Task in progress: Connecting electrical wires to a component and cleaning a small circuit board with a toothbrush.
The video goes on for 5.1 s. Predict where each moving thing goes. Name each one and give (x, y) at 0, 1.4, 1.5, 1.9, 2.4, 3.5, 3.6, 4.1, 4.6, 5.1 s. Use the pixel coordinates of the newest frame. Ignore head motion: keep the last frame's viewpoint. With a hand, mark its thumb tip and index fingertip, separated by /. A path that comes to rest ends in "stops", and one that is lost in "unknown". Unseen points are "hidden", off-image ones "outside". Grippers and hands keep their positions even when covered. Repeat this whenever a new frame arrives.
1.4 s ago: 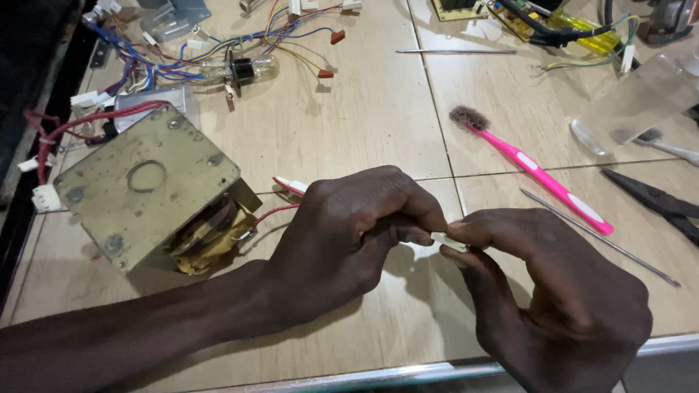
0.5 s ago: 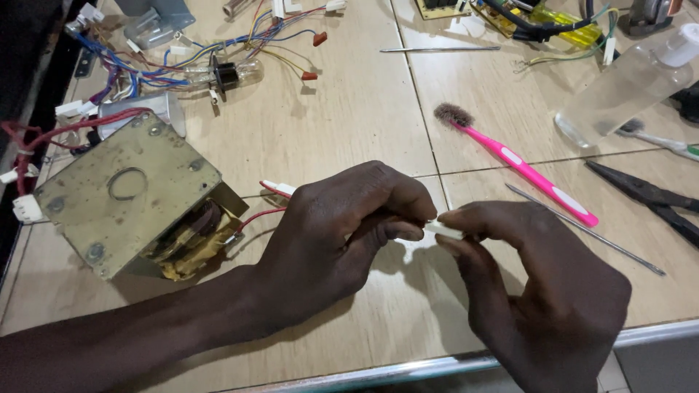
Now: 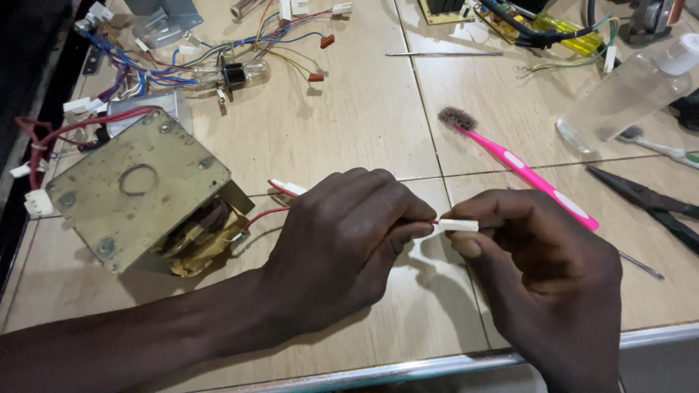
red wire with white fuse holder and connector: (294, 190) (321, 188) stops
multicolored wiring harness with bulb and white connectors: (205, 71) (205, 71) (205, 71) (205, 71) (205, 71) (205, 71) (205, 71) (224, 65) (232, 58) (243, 83)
left hand: (429, 221)/(423, 227) (457, 361)/(481, 365) (471, 374)/(458, 363) (457, 360)/(468, 346) (436, 343)/(433, 333) outside outside (333, 8)/outside outside/(348, 11) (400, 5)/(392, 19)
right hand: (459, 233)/(461, 221) (493, 205)/(484, 218) (496, 195)/(488, 211) outside (346, 13)/(352, 12) (442, 17)/(439, 29) (443, 40)/(434, 45) (439, 36)/(429, 44) (441, 28)/(431, 36) outside

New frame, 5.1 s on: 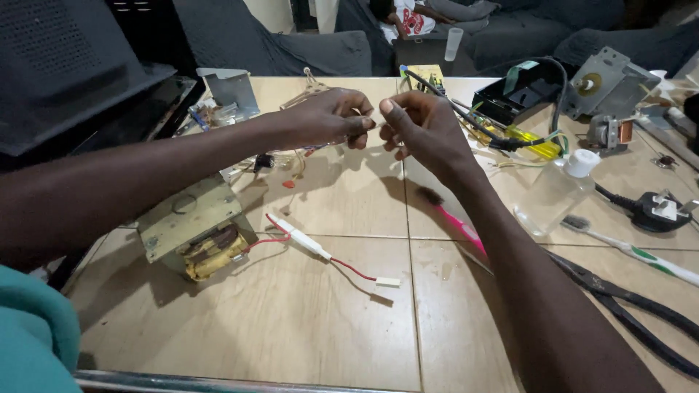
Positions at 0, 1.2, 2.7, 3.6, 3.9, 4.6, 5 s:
multicolored wiring harness with bulb and white connectors: (263, 160) (275, 168) (278, 168) (283, 166) (301, 192) (351, 213) (355, 221)
left hand: (374, 122)/(371, 130) (373, 103)/(371, 113) (384, 107)/(382, 122) (382, 119)/(374, 133) (402, 131)/(394, 91) (484, 274)/(498, 252) (482, 291)/(497, 266)
right hand: (381, 106)/(379, 115) (388, 88)/(383, 111) (405, 94)/(403, 117) (401, 93)/(403, 119) (409, 81)/(410, 113) (499, 233)/(510, 277) (507, 252)/(496, 292)

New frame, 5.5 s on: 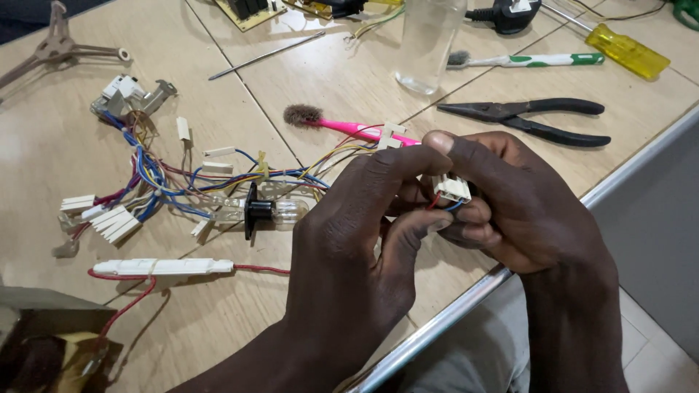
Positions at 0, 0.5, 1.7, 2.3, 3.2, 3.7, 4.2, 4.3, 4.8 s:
multicolored wiring harness with bulb and white connectors: (239, 198) (203, 211) (192, 208) (172, 221) (130, 223) (139, 218) stops
long metal needle: (404, 166) (404, 166) (404, 166) (454, 174) (481, 170) (546, 195) (489, 189) (486, 189) (447, 224)
left hand: (436, 204)/(441, 168) (398, 200)/(410, 154) (387, 198)/(394, 199) (356, 186)/(344, 174) (337, 231)/(354, 215) (343, 228)/(345, 223) (347, 218)/(349, 219) (343, 218)/(349, 218) (350, 221)/(359, 226)
right hand: (431, 138)/(434, 190) (517, 98)/(452, 122) (405, 204)/(404, 215) (549, 132)/(554, 136) (513, 190)/(503, 184) (585, 169)/(583, 185) (547, 154)/(511, 180) (534, 158)/(503, 185) (482, 224)/(463, 227)

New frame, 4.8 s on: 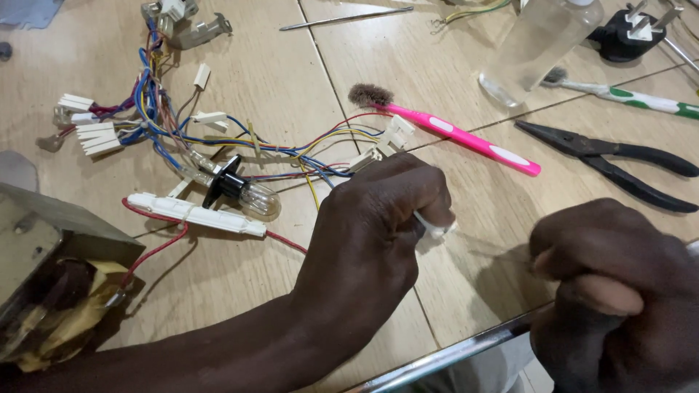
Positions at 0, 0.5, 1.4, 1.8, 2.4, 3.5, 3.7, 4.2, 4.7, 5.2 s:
multicolored wiring harness with bulb and white connectors: (216, 169) (221, 167) (233, 163) (235, 166) (235, 168) (241, 170) (241, 167) (232, 166) (234, 168) (245, 164)
long metal needle: (524, 258) (606, 255) (598, 260) (593, 284) (618, 288) (698, 314) (681, 310) (644, 295) outside outside
left hand: (428, 228)/(435, 236) (408, 229)/(432, 221) (400, 234)/(441, 225) (424, 232)/(438, 226) (443, 233)/(461, 229) (453, 232)/(474, 215) (461, 235)/(451, 223) (433, 234)/(444, 234) (449, 229)/(460, 226) (461, 228)/(469, 227)
right hand: (599, 281)/(547, 268) (685, 217)/(639, 227) (561, 225)/(565, 275) (551, 248)/(576, 286) (520, 242)/(540, 269) (538, 242)/(568, 268) (531, 249)/(549, 270) (517, 248)/(552, 264) (524, 248)/(560, 282) (531, 251)/(560, 272)

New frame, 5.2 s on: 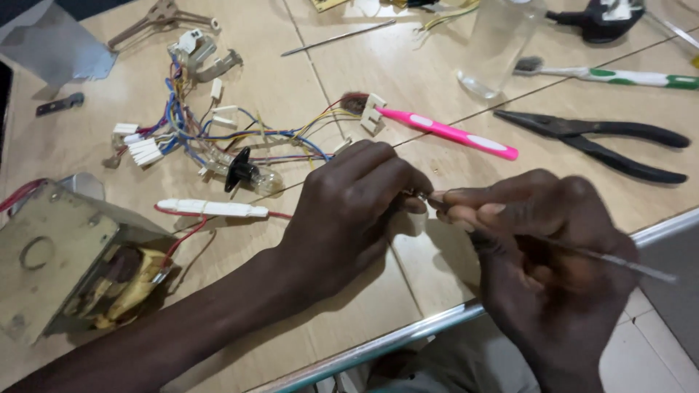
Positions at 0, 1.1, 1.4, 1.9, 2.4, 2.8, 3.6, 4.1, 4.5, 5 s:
multicolored wiring harness with bulb and white connectors: (233, 156) (223, 152) (212, 156) (226, 167) (237, 173) (233, 175) (176, 166) (198, 166) (193, 179) (203, 176)
long metal needle: (552, 241) (593, 188) (515, 150) (442, 132) (405, 158) (377, 179) (405, 64) (348, 23) (314, 24) (335, 42)
left hand: (413, 198)/(421, 197) (418, 174)/(422, 167) (408, 149)/(418, 138) (392, 140)/(397, 139) (387, 151)/(376, 157) (375, 133)/(370, 159) (348, 25)/(353, 30) (294, 68)/(323, 110) (282, 83)/(322, 123) (323, 115)/(318, 153)
right hand: (465, 210)/(485, 224) (539, 181)/(532, 171) (454, 181)/(436, 172) (389, 164)/(408, 191) (411, 178)/(418, 196) (395, 197)/(396, 202) (378, 100)/(356, 138) (258, 39)/(322, 77) (274, 28)/(326, 86) (314, 84)/(360, 86)

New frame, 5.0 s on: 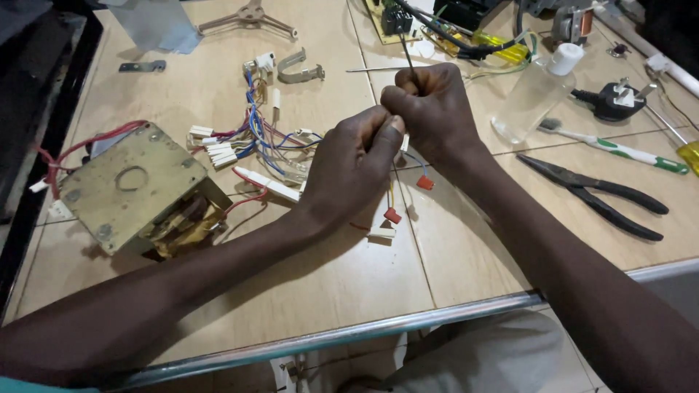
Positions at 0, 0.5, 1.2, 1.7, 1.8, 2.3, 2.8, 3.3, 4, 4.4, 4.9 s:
multicolored wiring harness with bulb and white connectors: (283, 150) (284, 144) (258, 134) (279, 148) (277, 149) (296, 154) (296, 156) (295, 158) (301, 155) (304, 152) (313, 151)
long metal needle: (413, 71) (424, 76) (457, 119) (485, 155) (496, 164) (564, 219) (547, 234) (546, 235) (534, 212) (547, 206) (550, 224)
left hand: (398, 122)/(384, 151) (407, 155)/(383, 164) (369, 110)/(363, 109) (406, 150)/(399, 148) (395, 147)/(390, 139) (424, 183)/(428, 179) (439, 193)/(449, 183) (437, 196)/(445, 189) (437, 203)/(442, 200) (442, 207)/(452, 197) (449, 211)/(459, 193)
right hand: (384, 99)/(424, 109) (388, 83)/(433, 109) (378, 93)/(380, 124) (421, 157)/(422, 156) (465, 137)/(434, 140) (594, 207)/(538, 206) (544, 229)/(514, 208) (517, 220)/(495, 209) (478, 177)/(454, 202) (530, 179)/(510, 185) (522, 188)/(484, 198)

